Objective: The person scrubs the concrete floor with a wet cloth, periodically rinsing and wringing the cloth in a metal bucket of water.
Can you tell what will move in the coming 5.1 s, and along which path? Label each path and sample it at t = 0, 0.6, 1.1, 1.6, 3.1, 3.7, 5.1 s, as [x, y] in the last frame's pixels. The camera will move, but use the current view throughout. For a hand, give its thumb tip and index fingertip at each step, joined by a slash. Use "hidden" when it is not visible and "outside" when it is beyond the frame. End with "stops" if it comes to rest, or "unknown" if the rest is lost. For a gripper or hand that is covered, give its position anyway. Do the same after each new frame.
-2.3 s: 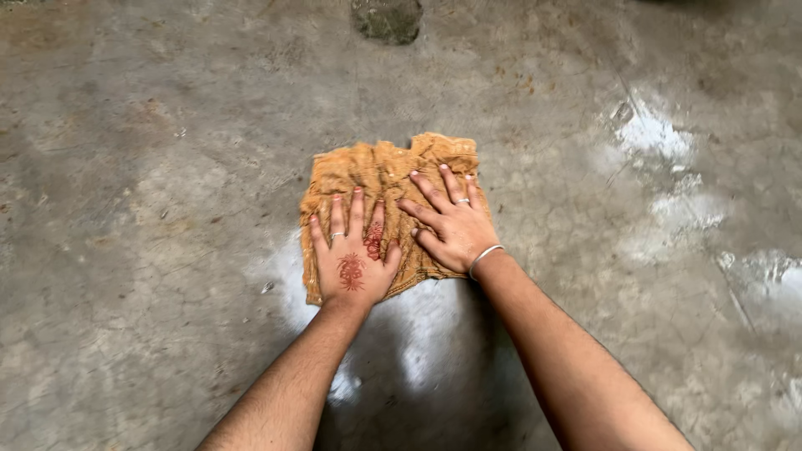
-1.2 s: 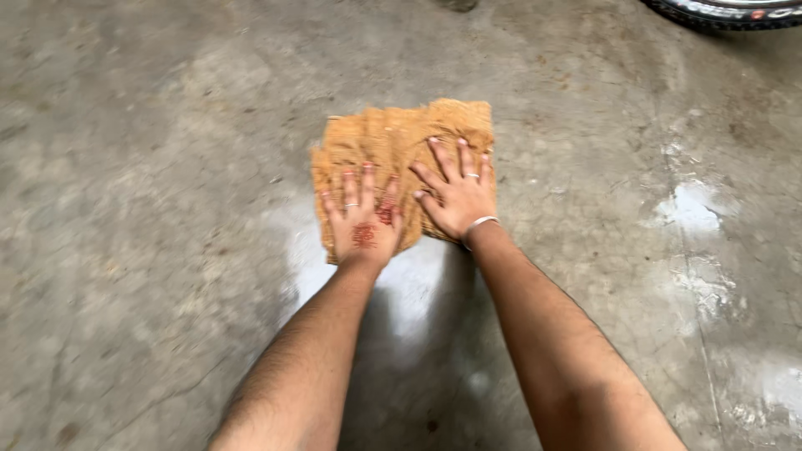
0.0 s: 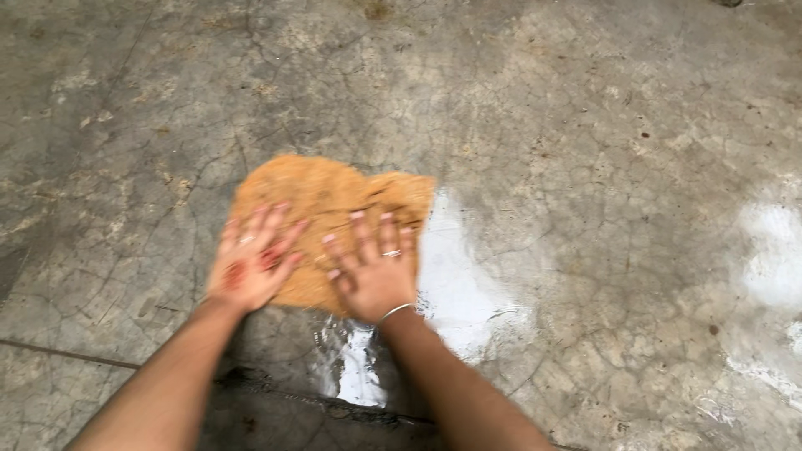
orange patterned cloth: [326, 236] [222, 313] [412, 292] [633, 303] [416, 369] [677, 405] [432, 339]
left hand: [300, 257]/[305, 217] [209, 346]/[192, 303] [407, 319]/[391, 278] [628, 329]/[617, 284] [408, 406]/[394, 361] outside/[678, 397] [425, 376]/[404, 322]
right hand: [331, 272]/[328, 237] [257, 356]/[239, 317] [456, 322]/[445, 287] [672, 346]/[671, 310] [467, 414]/[445, 379] outside/[715, 430] [470, 373]/[443, 344]

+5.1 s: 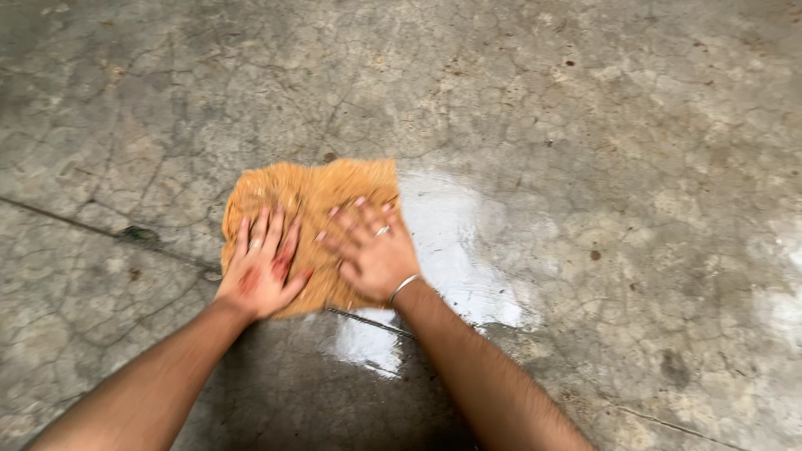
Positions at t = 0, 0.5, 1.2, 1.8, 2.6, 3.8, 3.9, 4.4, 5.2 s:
orange patterned cloth: [316, 236] [548, 248] [580, 245] [431, 119] [296, 261] [585, 291] [581, 277] [436, 100] [187, 158]
left hand: [310, 272]/[295, 219] [554, 288]/[543, 231] [566, 260]/[576, 217] [416, 137]/[421, 94] [289, 285]/[278, 238] [559, 309]/[579, 266] [554, 291]/[575, 250] [410, 113]/[419, 75] [184, 192]/[155, 155]
right hand: [341, 267]/[322, 239] [591, 276]/[579, 246] [589, 282]/[593, 242] [443, 146]/[440, 115] [316, 293]/[302, 258] [582, 333]/[599, 292] [578, 316]/[593, 276] [436, 130]/[441, 97] [211, 181]/[187, 152]

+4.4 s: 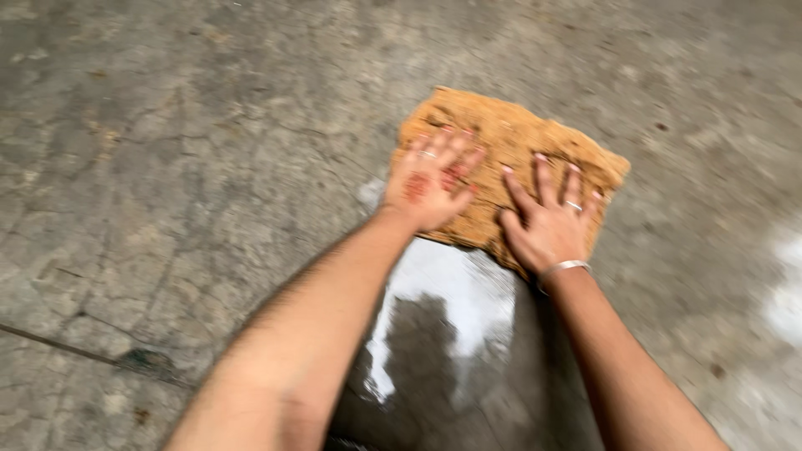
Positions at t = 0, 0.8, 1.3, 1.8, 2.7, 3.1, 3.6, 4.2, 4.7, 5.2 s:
orange patterned cloth: [504, 178] [210, 256] [279, 350] [319, 376] outside outside outside outside outside [8, 413]
left hand: [472, 191]/[482, 147] [206, 295]/[169, 251] [289, 381]/[242, 346] [342, 407]/[291, 379] outside outside outside outside outside outside
right hand: [505, 213]/[508, 172] [242, 287]/[212, 251] [324, 373]/[286, 344] [366, 383]/[319, 364] outside outside outside outside outside [70, 417]/[42, 380]

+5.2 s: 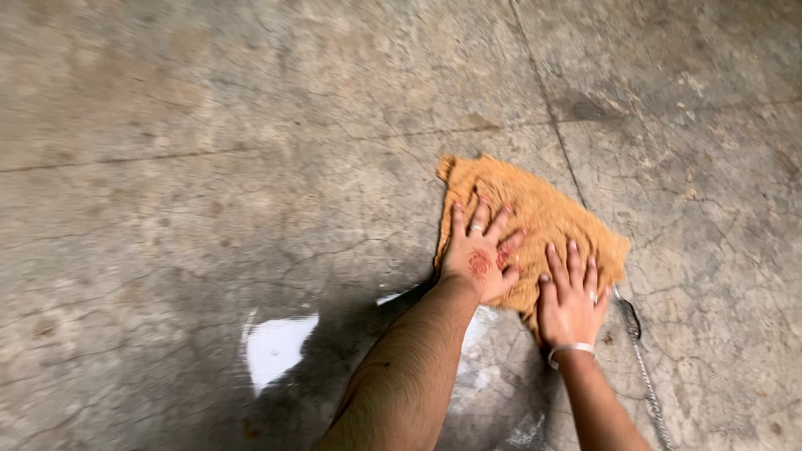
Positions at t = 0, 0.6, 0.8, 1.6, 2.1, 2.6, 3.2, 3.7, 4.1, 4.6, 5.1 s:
orange patterned cloth: [526, 241] [339, 239] [250, 246] [158, 158] [137, 141] [184, 207] outside outside outside outside outside
left hand: [517, 270]/[523, 227] [313, 274]/[319, 223] [229, 285]/[225, 228] [163, 200]/[133, 159] [147, 178]/[109, 147] [172, 250]/[161, 202] outside outside outside outside outside
right hand: [542, 278]/[549, 245] [343, 269]/[345, 229] [266, 272]/[257, 232] [181, 170]/[153, 146] [164, 152]/[130, 130] [209, 232]/[196, 195] outside outside outside outside/[78, 397] outside/[8, 356]

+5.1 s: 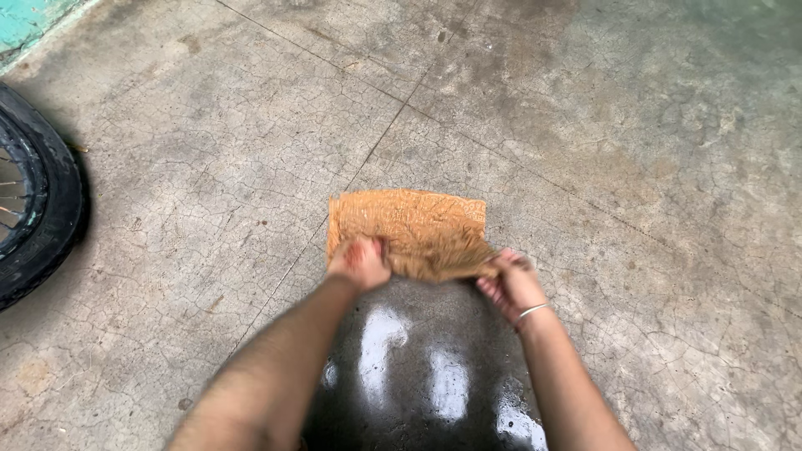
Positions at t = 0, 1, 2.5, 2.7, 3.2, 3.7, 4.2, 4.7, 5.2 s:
orange patterned cloth: [409, 238] [475, 270] [336, 282] [334, 289] [335, 280] [344, 235] [441, 226] [510, 288] [505, 275]
left hand: [382, 267]/[370, 276] [458, 271]/[443, 237] unknown
right hand: [493, 258]/[492, 258] [478, 287]/[492, 252] [337, 278]/[341, 256] [335, 301]/[333, 272] [333, 308]/[331, 274] [352, 245]/[347, 219] [456, 237]/[455, 209] [521, 308]/[530, 275] [508, 286]/[516, 254]

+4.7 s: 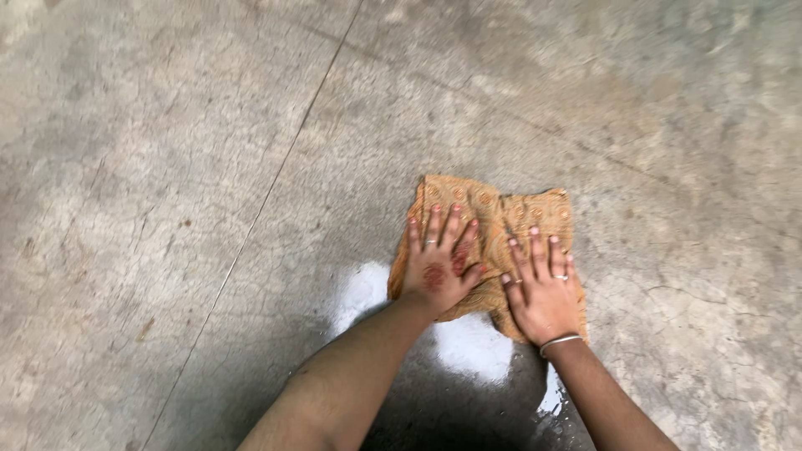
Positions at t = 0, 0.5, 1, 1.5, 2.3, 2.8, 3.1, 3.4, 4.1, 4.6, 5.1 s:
orange patterned cloth: [489, 256] [482, 240] [394, 159] [298, 214] [321, 287] [347, 270] [269, 241] [260, 243] [256, 239] [264, 234] [154, 201]
left hand: [483, 265]/[475, 218] [469, 238]/[463, 196] [370, 162]/[362, 126] [270, 231]/[247, 200] [267, 302]/[259, 276] [247, 258]/[238, 259] [167, 267]/[173, 274] [222, 270]/[190, 243] [226, 270]/[213, 229] [249, 248]/[204, 236] [129, 214]/[111, 184]
right hand: [503, 275]/[511, 237] [487, 252]/[494, 214] [390, 163]/[393, 134] [302, 229]/[289, 197] [334, 268]/[332, 234] [366, 172]/[369, 171] [283, 143]/[267, 104] [286, 248]/[278, 208] [272, 266]/[282, 210] [248, 222]/[274, 176] [134, 194]/[153, 157]

